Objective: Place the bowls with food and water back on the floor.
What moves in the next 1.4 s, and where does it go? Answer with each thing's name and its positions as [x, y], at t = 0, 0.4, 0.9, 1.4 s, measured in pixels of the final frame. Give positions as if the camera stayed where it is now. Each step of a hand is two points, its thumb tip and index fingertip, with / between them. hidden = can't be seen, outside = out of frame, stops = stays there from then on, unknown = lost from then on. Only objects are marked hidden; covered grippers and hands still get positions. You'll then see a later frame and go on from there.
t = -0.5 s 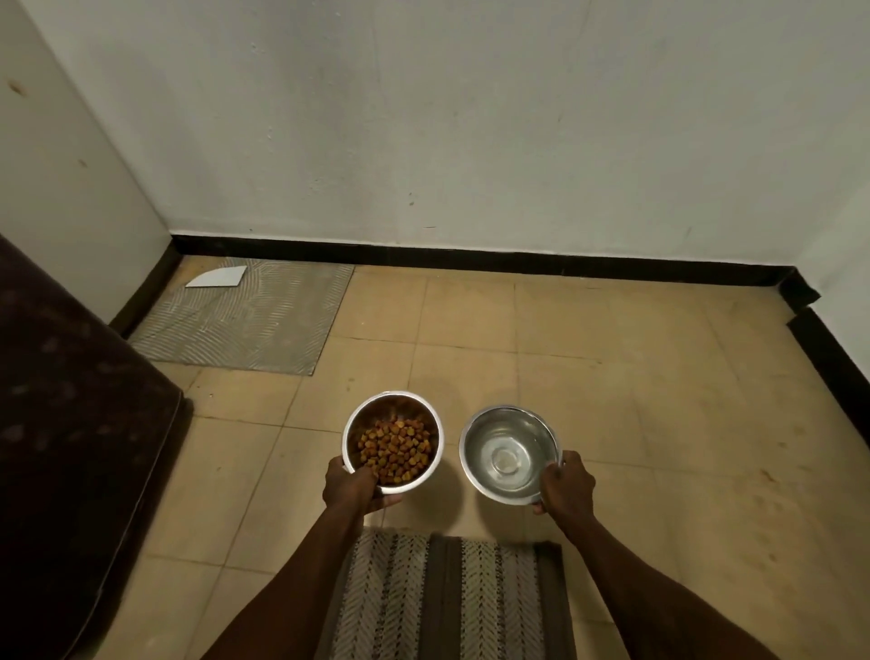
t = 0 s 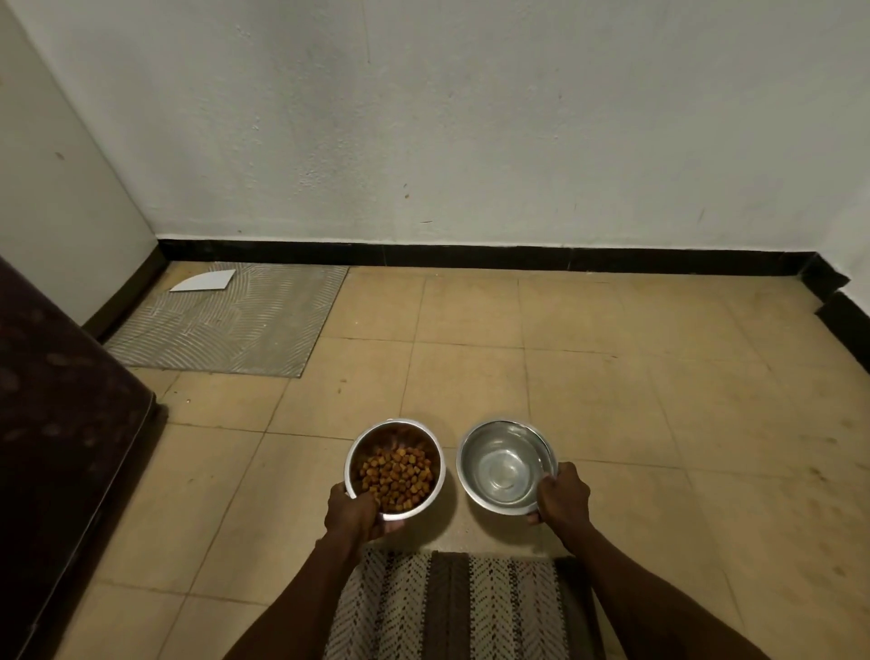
steel bowl of water: [507, 467] [499, 482] [495, 485] [489, 480]
left hand: [380, 510]/[363, 486] [385, 521]/[366, 496] [381, 524]/[366, 503] [384, 482]/[334, 453]
right hand: [551, 483]/[549, 476] [538, 493]/[541, 488] [533, 497]/[537, 495] [510, 473]/[536, 452]

